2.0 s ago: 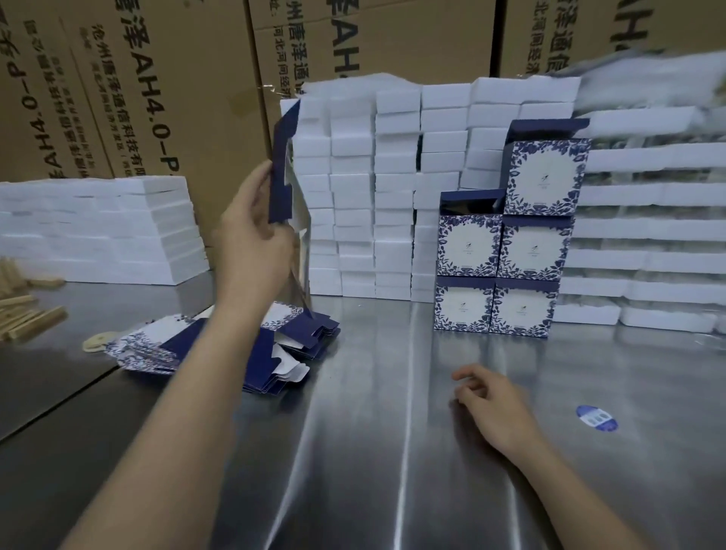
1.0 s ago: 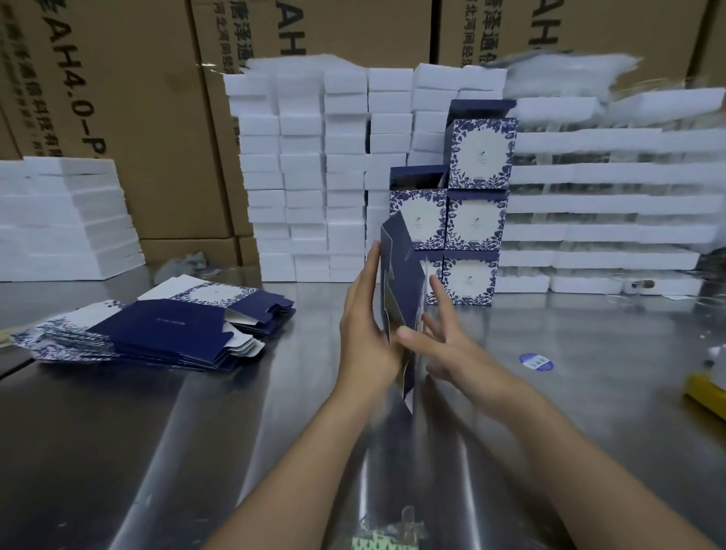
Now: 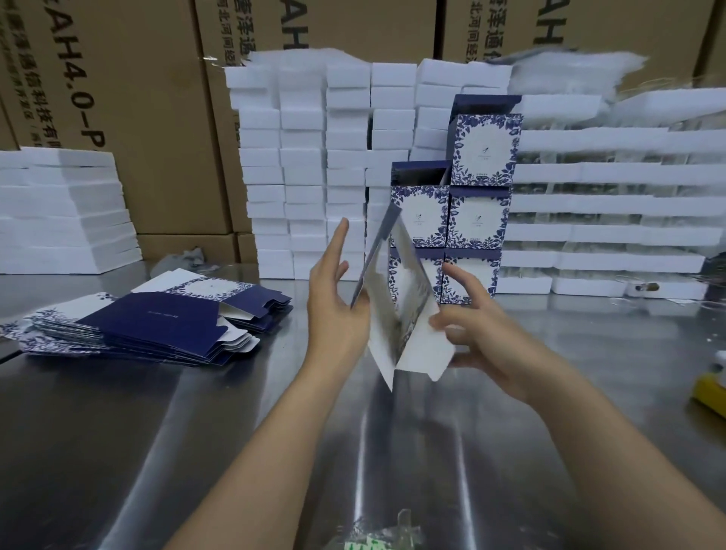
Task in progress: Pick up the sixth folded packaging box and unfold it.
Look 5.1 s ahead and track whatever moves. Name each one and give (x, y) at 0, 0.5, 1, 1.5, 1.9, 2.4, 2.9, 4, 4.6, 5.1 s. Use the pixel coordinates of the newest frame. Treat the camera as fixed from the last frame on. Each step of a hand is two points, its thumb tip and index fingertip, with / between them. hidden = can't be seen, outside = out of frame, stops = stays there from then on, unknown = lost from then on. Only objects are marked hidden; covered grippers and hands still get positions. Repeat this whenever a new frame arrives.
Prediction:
navy and white floral packaging box: (403, 301) (401, 280) (405, 251) (379, 296) (382, 318) (402, 288) (405, 300) (405, 291) (396, 280) (396, 289)
left hand: (358, 287)/(342, 221) (338, 286)/(346, 250) (303, 247)/(336, 273) (341, 286)/(351, 287) (342, 315)/(346, 309) (362, 293)/(360, 272) (365, 294)/(375, 276) (338, 292)/(346, 306) (325, 287)/(343, 291) (315, 282)/(326, 282)
right hand: (426, 322)/(430, 262) (454, 310)/(444, 265) (464, 295)/(451, 255) (472, 305)/(457, 263) (478, 282)/(444, 293) (430, 298)/(433, 303) (443, 286)/(423, 286) (469, 276)/(453, 294) (471, 289)/(468, 304) (470, 280)/(451, 294)

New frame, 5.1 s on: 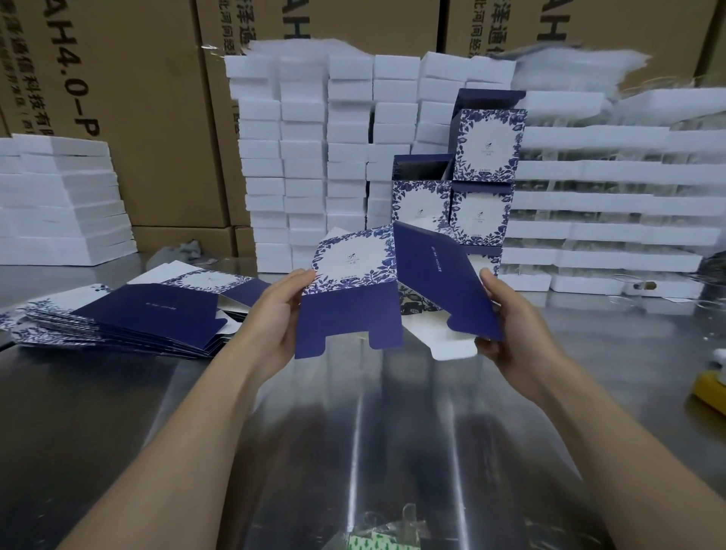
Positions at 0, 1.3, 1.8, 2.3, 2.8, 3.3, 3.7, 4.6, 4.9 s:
navy and white floral packaging box: (399, 284) (389, 304) (389, 314) (397, 337) (388, 326) (388, 306) (392, 293) (399, 315) (385, 303)
left hand: (317, 275)/(328, 276) (311, 270)/(330, 271) (311, 269)/(330, 281) (321, 280)/(333, 292) (303, 268)/(320, 277) (311, 269)/(329, 282) (320, 274)/(340, 283) (309, 265)/(343, 278) (289, 250)/(329, 260)
right hand: (474, 274)/(455, 288) (464, 281)/(444, 291) (469, 279)/(450, 292) (475, 280)/(450, 287) (456, 286)/(433, 295) (453, 282)/(432, 297) (462, 278)/(440, 291) (472, 281)/(446, 292) (463, 289)/(458, 281)

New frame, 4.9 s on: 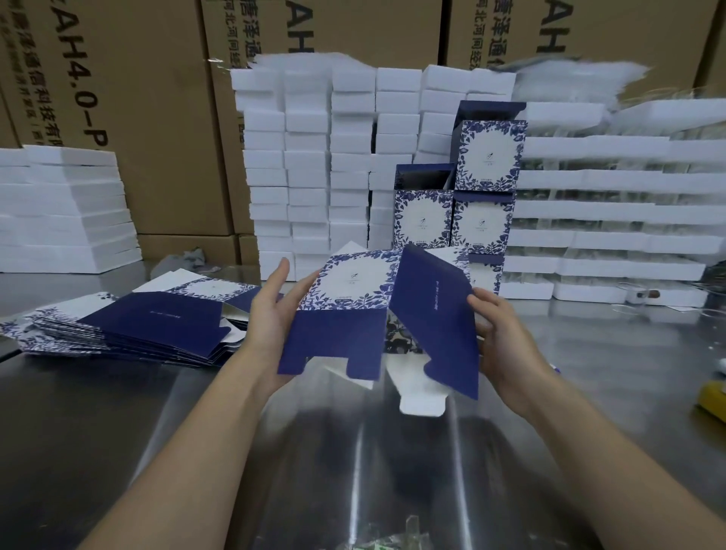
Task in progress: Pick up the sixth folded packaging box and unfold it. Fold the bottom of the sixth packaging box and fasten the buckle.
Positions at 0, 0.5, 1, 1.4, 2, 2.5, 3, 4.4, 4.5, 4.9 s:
navy and white floral packaging box: (388, 312) (403, 267) (387, 279) (388, 300) (400, 302) (414, 330) (451, 249) (428, 266) (424, 266) (429, 262)
left hand: (293, 260)/(333, 270) (345, 266)/(359, 243) (319, 286)/(328, 288) (334, 306)/(341, 248) (333, 311)/(371, 279) (362, 315)/(403, 289) (387, 332)/(391, 283) (400, 314)/(400, 344) (401, 312)/(403, 343) (416, 315)/(416, 349)
right hand: (466, 298)/(460, 290) (451, 278)/(412, 293) (449, 294)/(440, 319) (441, 308)/(432, 298) (466, 315)/(435, 290) (433, 310)/(449, 290) (473, 286)/(471, 299) (413, 321)/(415, 337) (413, 320)/(413, 336) (431, 321)/(430, 337)

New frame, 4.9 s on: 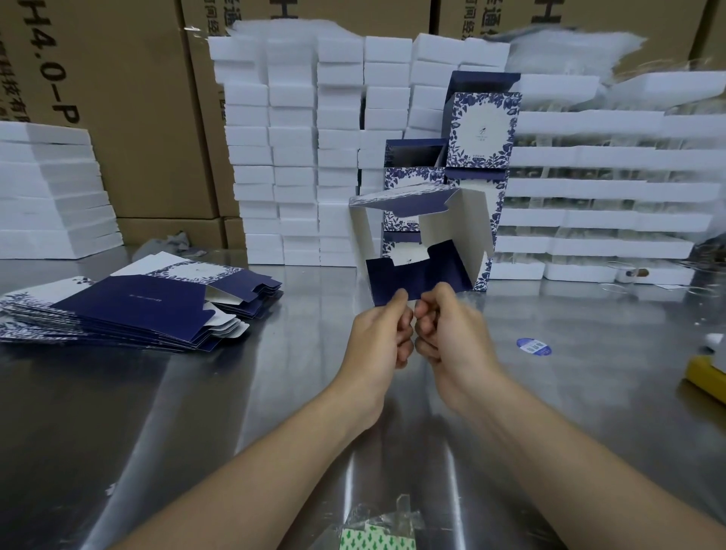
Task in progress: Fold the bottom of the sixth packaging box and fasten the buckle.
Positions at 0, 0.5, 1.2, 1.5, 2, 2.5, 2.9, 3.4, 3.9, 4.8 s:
navy and white floral packaging box: (420, 238) (413, 230) (416, 233) (402, 237) (400, 236) (399, 232) (402, 231) (397, 230) (401, 229) (408, 231)
left hand: (407, 294)/(407, 328) (396, 302)/(401, 326) (403, 300)/(402, 324) (396, 292)/(397, 317) (391, 293)/(387, 316) (377, 303)/(376, 314) (375, 302)/(373, 314) (363, 299)/(361, 310) (368, 293)/(370, 311) (355, 280)/(354, 311)
right hand: (422, 299)/(421, 315) (401, 304)/(417, 325) (417, 303)/(425, 320) (415, 300)/(423, 318) (421, 301)/(424, 314) (416, 300)/(421, 313) (423, 299)/(421, 310) (420, 300)/(422, 313) (436, 298)/(428, 310) (441, 258)/(443, 266)

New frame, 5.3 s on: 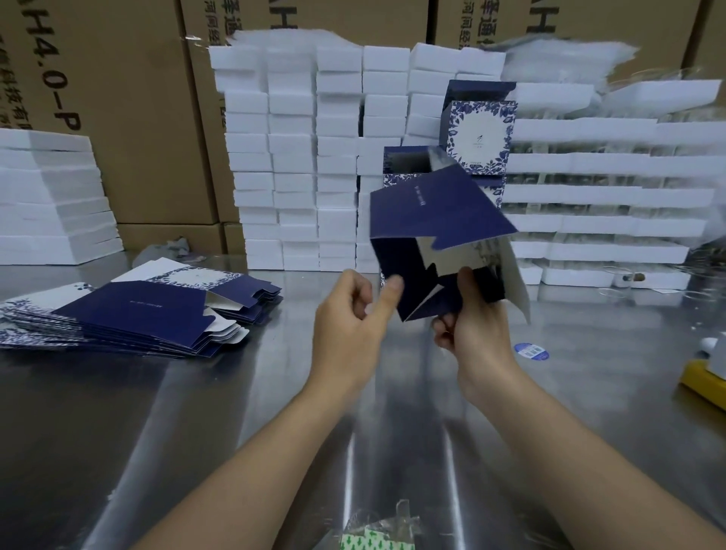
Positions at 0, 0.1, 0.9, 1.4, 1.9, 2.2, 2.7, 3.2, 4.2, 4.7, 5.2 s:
navy and white floral packaging box: (440, 240) (461, 240) (445, 243) (433, 242) (428, 238) (418, 233) (399, 230) (391, 231) (388, 264) (408, 261) (391, 245)
left hand: (395, 276)/(367, 308) (414, 295)/(387, 321) (403, 298)/(404, 319) (385, 303)/(390, 318) (395, 304)/(395, 318) (389, 304)/(390, 317) (385, 296)/(386, 315) (390, 292)/(390, 319) (358, 298)/(339, 251) (360, 286)/(373, 263) (376, 292)/(368, 271)
right hand: (464, 273)/(439, 289) (466, 272)/(440, 291) (401, 297)/(409, 320) (402, 297)/(410, 320) (399, 297)/(408, 321) (411, 302)/(417, 320) (410, 294)/(417, 317) (418, 290)/(423, 316) (430, 292)/(432, 302) (473, 260)/(476, 244) (405, 309)/(395, 292)

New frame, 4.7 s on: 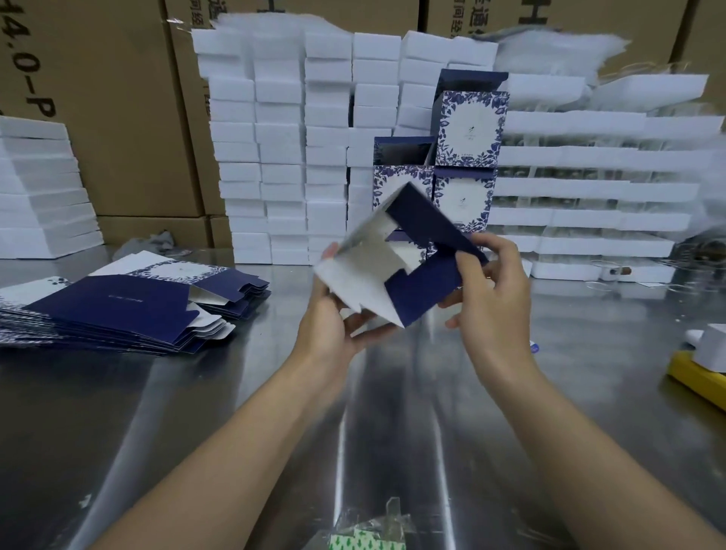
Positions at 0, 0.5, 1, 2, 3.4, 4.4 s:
navy and white floral packaging box: (399, 254) (381, 237) (389, 242) (362, 241) (380, 240) (391, 233)
left hand: (350, 279)/(363, 256) (366, 285)/(358, 264) (345, 244)/(356, 259) (335, 265)/(307, 271) (364, 283)/(366, 311) (357, 286)/(351, 309)
right hand: (465, 253)/(468, 237) (396, 303)/(386, 286) (402, 278)/(400, 293) (404, 279)/(400, 309) (413, 290)/(414, 309) (404, 300)/(407, 315)

